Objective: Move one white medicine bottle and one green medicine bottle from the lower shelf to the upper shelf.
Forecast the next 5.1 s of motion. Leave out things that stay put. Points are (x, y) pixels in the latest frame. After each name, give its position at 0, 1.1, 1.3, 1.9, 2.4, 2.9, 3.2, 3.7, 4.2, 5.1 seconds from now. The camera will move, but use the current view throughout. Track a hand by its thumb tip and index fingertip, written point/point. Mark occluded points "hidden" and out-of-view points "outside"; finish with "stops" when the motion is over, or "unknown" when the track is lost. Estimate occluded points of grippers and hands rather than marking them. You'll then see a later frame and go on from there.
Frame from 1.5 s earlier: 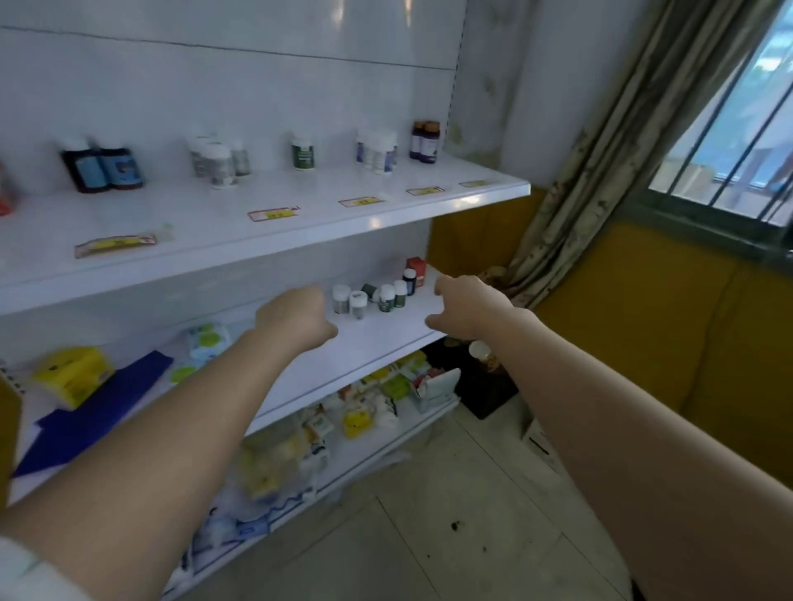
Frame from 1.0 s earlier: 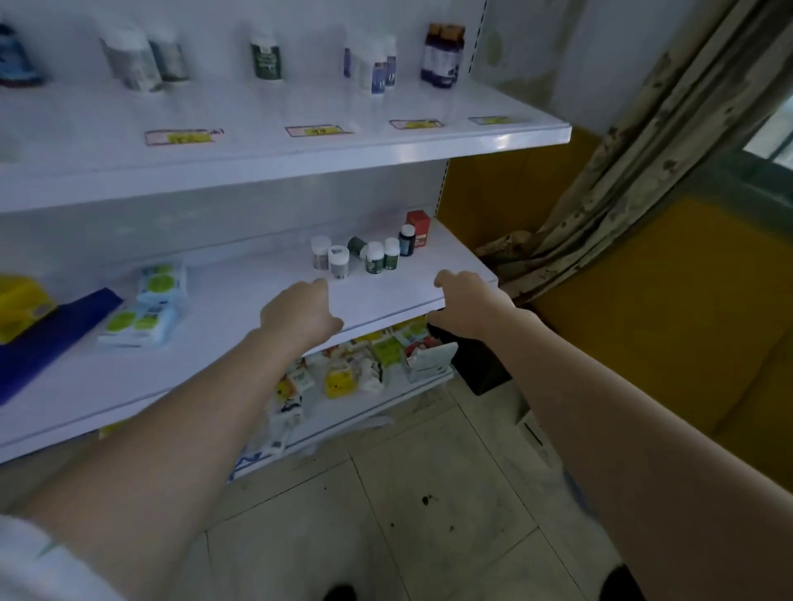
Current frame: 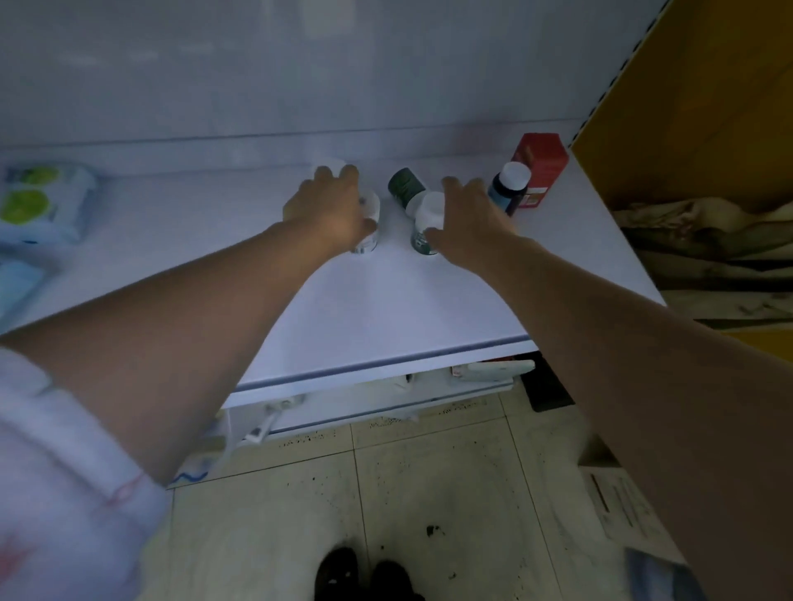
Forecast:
white medicine bottle with gold label: (367, 226) (335, 312) (212, 392) hidden hidden hidden hidden hidden hidden hidden
green medicine bottle with white cap: (428, 226) (419, 297) (363, 383) hidden hidden hidden hidden hidden hidden hidden
left hand: (373, 220)/(347, 174) (363, 289)/(306, 271) (250, 321)/(235, 315) unknown
right hand: (428, 232)/(444, 183) (401, 259)/(419, 241) (349, 276)/(375, 280) unknown

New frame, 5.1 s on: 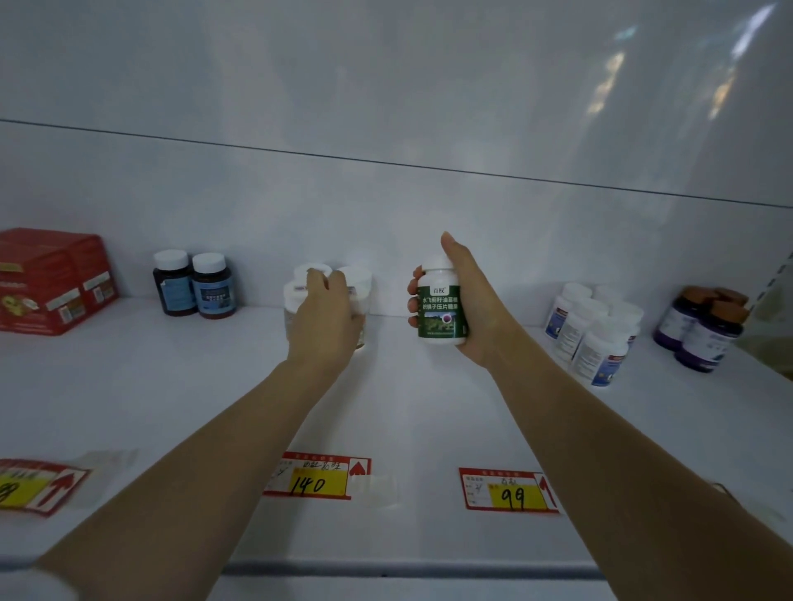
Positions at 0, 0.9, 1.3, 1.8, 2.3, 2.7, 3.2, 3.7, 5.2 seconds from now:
green medicine bottle with white cap: (441, 304) (574, 335) (546, 332) (502, 317) (491, 306) stops
left hand: (352, 307)/(339, 280) (400, 377)/(391, 353) (420, 354)/(415, 333) (430, 335)/(422, 316) (430, 331)/(422, 317) (434, 350)/(421, 331) (421, 470)/(406, 423) outside (474, 538)/(440, 485)
right hand: (436, 238)/(415, 277) (546, 277)/(548, 293) (523, 293)/(522, 291) (488, 296)/(491, 289) (483, 295)/(495, 281) (511, 347)/(522, 337) (574, 511)/(602, 457) outside (510, 549)/(522, 526)

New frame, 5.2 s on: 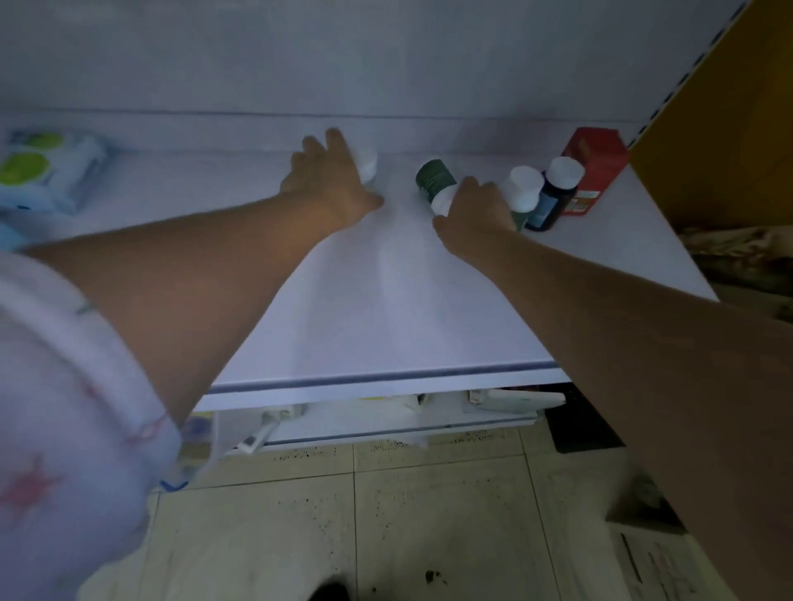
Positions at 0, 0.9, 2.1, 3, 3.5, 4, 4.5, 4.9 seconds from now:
white medicine bottle with gold label: (362, 170) (359, 214) hidden hidden hidden hidden hidden hidden
green medicine bottle with white cap: (437, 186) (438, 211) hidden hidden hidden hidden hidden hidden
left hand: (385, 199)/(330, 128) (402, 191)/(374, 183) unknown
right hand: (442, 216)/(467, 190) (447, 164)/(452, 167) unknown

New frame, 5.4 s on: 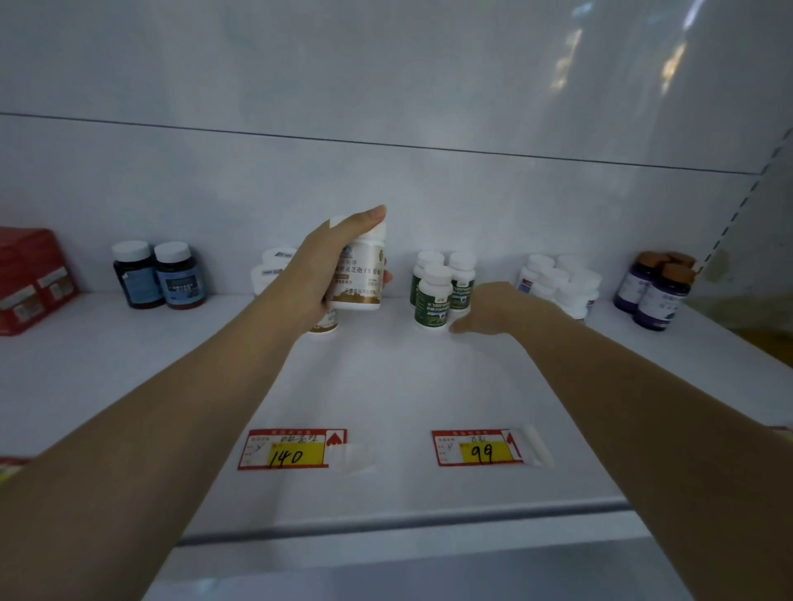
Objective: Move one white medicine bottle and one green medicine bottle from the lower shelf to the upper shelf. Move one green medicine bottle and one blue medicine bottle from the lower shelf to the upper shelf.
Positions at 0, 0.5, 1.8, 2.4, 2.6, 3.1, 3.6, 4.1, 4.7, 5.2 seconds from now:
white medicine bottle with gold label: (358, 264) (273, 320) stops
left hand: (387, 212)/(377, 235) (313, 260)/(317, 272) (290, 345)/(256, 320) (150, 401)/(139, 365) (114, 462)/(116, 394) outside outside outside (545, 528)/(526, 489) (543, 508)/(529, 484)
right hand: (446, 325)/(467, 315) (422, 359)/(447, 334) (326, 356)/(356, 337) (309, 379)/(339, 349) (310, 444)/(349, 398) outside outside outside (578, 518)/(573, 491) (554, 505)/(555, 479)

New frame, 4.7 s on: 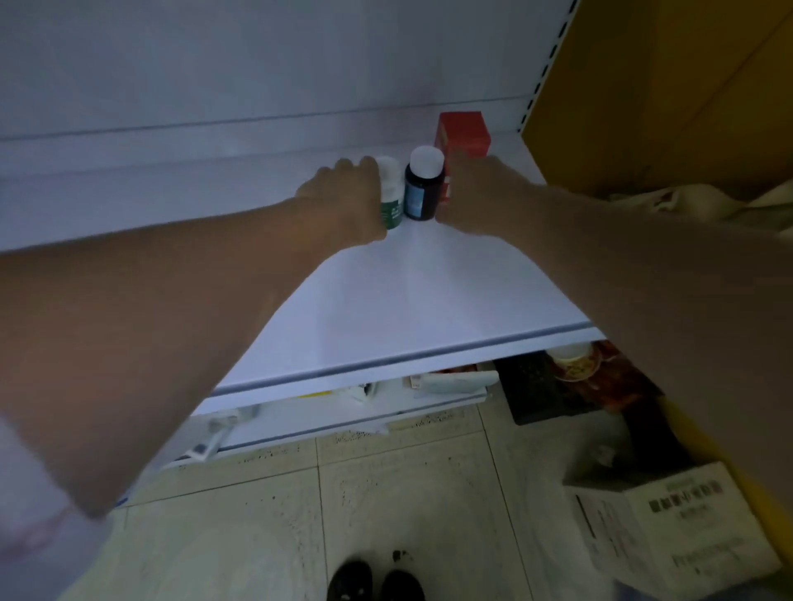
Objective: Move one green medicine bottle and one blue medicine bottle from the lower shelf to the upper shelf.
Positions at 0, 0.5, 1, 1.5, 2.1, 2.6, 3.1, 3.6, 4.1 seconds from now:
green medicine bottle with white cap: (389, 195) (381, 223) (342, 376) hidden hidden hidden hidden hidden hidden
dark medicine bottle with blue label: (423, 185) (416, 209) (399, 363) hidden hidden hidden hidden hidden hidden
left hand: (384, 227)/(363, 175) (391, 203)/(376, 173) (357, 379)/(342, 339) unknown
right hand: (439, 206)/(443, 171) (407, 194)/(422, 161) (383, 365)/(392, 315) unknown

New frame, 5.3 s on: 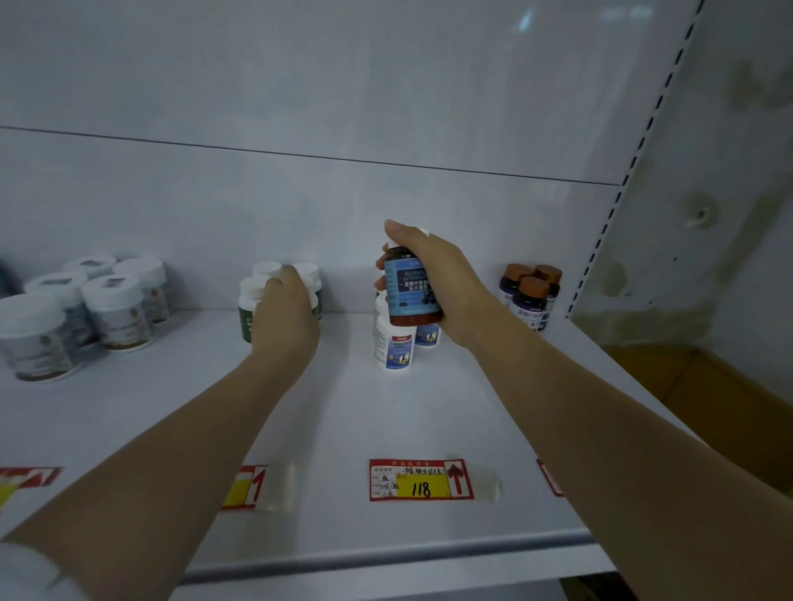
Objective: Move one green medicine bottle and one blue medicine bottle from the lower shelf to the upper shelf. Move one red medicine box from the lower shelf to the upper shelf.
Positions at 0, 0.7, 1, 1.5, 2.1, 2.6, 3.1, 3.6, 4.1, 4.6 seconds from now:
dark medicine bottle with blue label: (413, 283) (282, 313) outside outside outside outside outside outside outside hidden
left hand: (299, 309)/(289, 280) (171, 382)/(162, 359) outside outside outside outside outside outside unknown
right hand: (384, 227)/(382, 249) (225, 245)/(244, 269) outside outside outside outside outside outside unknown

